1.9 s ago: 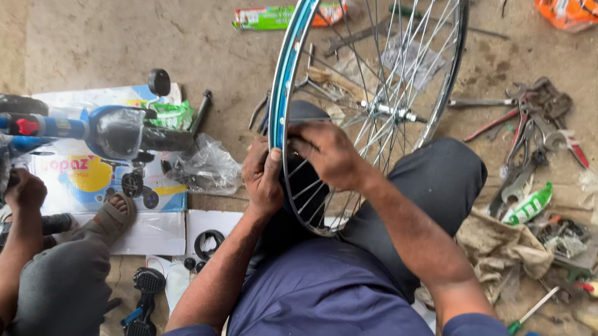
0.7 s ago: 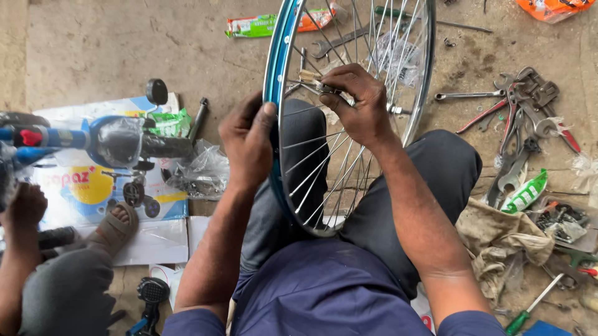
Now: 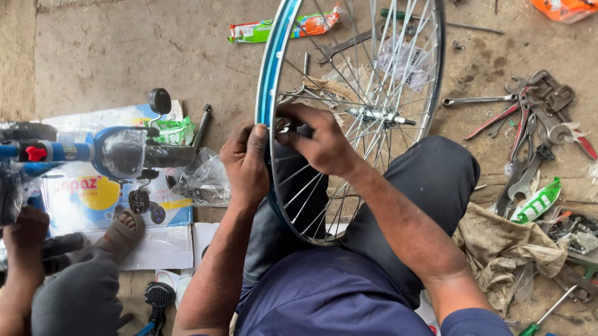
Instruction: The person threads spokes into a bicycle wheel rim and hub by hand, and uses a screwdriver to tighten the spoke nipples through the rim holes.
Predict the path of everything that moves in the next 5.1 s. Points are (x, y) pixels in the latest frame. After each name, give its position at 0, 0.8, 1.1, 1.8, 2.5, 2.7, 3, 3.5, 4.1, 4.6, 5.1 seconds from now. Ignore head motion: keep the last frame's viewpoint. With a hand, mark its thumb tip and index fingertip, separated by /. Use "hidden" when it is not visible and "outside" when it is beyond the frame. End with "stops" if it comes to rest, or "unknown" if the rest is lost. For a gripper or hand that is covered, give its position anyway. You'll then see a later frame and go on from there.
blue-rimmed spoked bicycle wheel: (351, 110) (353, 117) (354, 115) (353, 115) (357, 120) (355, 120) (350, 126) (347, 128) (361, 113) (356, 118) (357, 113)
round metal spoke key: (286, 125) (287, 135) (287, 129) (303, 122) (288, 111) (286, 111) (319, 129) (314, 146) (280, 139) (255, 136) (260, 129)
dirty beige rag: (506, 252) (506, 252) (506, 252) (506, 252) (506, 252) (506, 252) (506, 252) (506, 252) (506, 252) (465, 255) (456, 264)
left hand: (262, 127)/(267, 126) (267, 128)/(261, 107) (268, 126)/(264, 108) (267, 124)/(270, 112) (268, 124)/(268, 115) (267, 127)/(267, 114) (275, 129)/(278, 117) (288, 144)/(288, 128) (261, 145)/(273, 130) (242, 142)/(255, 127) (244, 141)/(257, 126)
right hand: (283, 139)/(277, 114) (283, 125)/(279, 110) (286, 141)/(271, 126) (301, 132)/(309, 121) (279, 124)/(293, 116) (279, 125)/(293, 130) (302, 134)/(309, 123) (307, 157)/(296, 128) (451, 186)/(456, 184) (389, 238)/(389, 237) (493, 279)/(495, 276)

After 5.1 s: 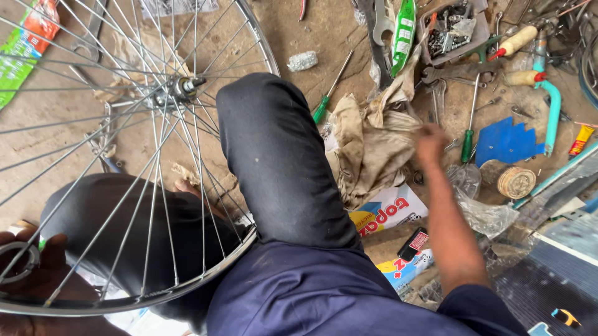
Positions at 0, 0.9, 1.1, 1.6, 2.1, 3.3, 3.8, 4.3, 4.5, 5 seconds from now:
blue-rimmed spoked bicycle wheel: (131, 117) (87, 117) (64, 152) (51, 191) (47, 188) (131, 122) (117, 126) (116, 119) (115, 120) (103, 118)
round metal spoke key: (17, 261) (15, 246) (15, 241) (25, 253) (34, 256) hidden hidden (41, 257) (24, 254) hidden
green-handled screwdriver: (471, 121) (448, 107) (366, 155) (71, 299) (83, 321) (374, 193) stops
dirty beige rag: (372, 145) (358, 163) stops
left hand: (1, 302)/(15, 258) (41, 246)/(30, 221) outside outside/(15, 237) (2, 284)/outside (11, 274)/(29, 252) outside (6, 276)/(25, 254) outside/(3, 256) (3, 276)/(23, 257)
right hand: (412, 124)/(412, 120) (436, 114)/(438, 111) (366, 118)/(357, 107) (179, 237)/(150, 221) (149, 275)/(140, 261) (48, 246)/(10, 238) (12, 279)/outside (50, 250)/(34, 247) (49, 248)/(19, 237) (20, 273)/(9, 249)

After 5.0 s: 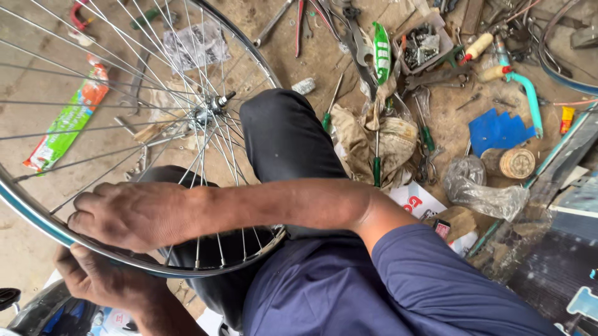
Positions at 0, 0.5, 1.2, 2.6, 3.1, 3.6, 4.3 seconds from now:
blue-rimmed spoked bicycle wheel: (154, 123) (146, 116) (189, 121) (131, 47) (138, 38) (144, 30) (162, 66)
left hand: (75, 250)/(89, 238) (82, 245)/(104, 228) (108, 167)/(122, 163) (62, 62)/(77, 61) unknown
right hand: (91, 244)/(83, 225) (124, 223)/(104, 217) (350, 183)/(351, 182) (475, 30)/(479, 29) outside (505, 42)/(511, 44) (361, 46)/(351, 53)

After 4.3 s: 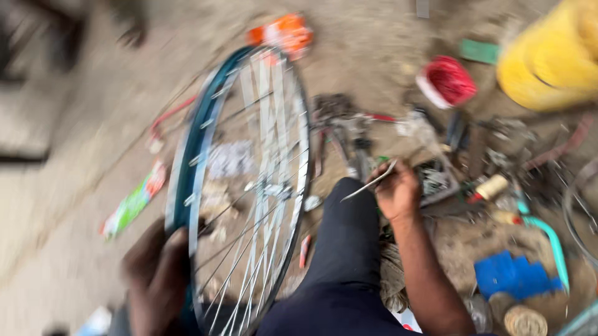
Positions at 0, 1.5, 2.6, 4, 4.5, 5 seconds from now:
blue-rimmed spoked bicycle wheel: (243, 191) (166, 335) (162, 331) (186, 302) (172, 317) (172, 321)
small bent metal wrench: (371, 181) outside outside outside outside outside
left hand: (179, 234)/(185, 216) outside outside outside outside outside
right hand: (401, 162)/(392, 167) outside outside outside (204, 333)/outside outside

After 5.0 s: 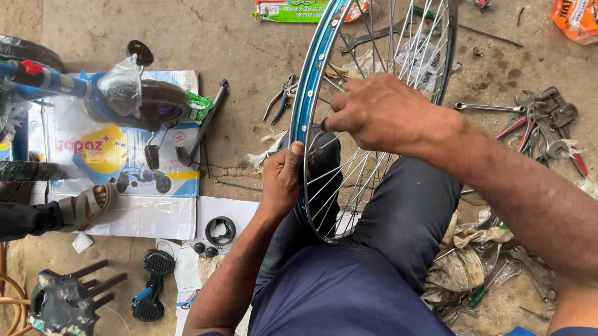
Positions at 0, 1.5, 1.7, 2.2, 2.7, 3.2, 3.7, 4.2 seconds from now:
small bent metal wrench: (320, 126) (329, 155) (331, 160) (328, 160) (335, 159) (324, 172) (390, 265) (390, 263)
left hand: (296, 146)/(309, 171) (297, 153)/(315, 162) (294, 150)/(310, 159) (301, 152)/(309, 149) (300, 155)/(296, 134) (297, 155)/(302, 143) (301, 158)/(318, 149) (294, 154)/(302, 145)
right hand: (347, 117)/(335, 128) (354, 169)/(342, 153) (336, 172)/(323, 158) (338, 185)/(331, 167) (349, 173)/(346, 164) (324, 185)/(324, 169) (405, 283)/(403, 271) (321, 150)/(306, 138)

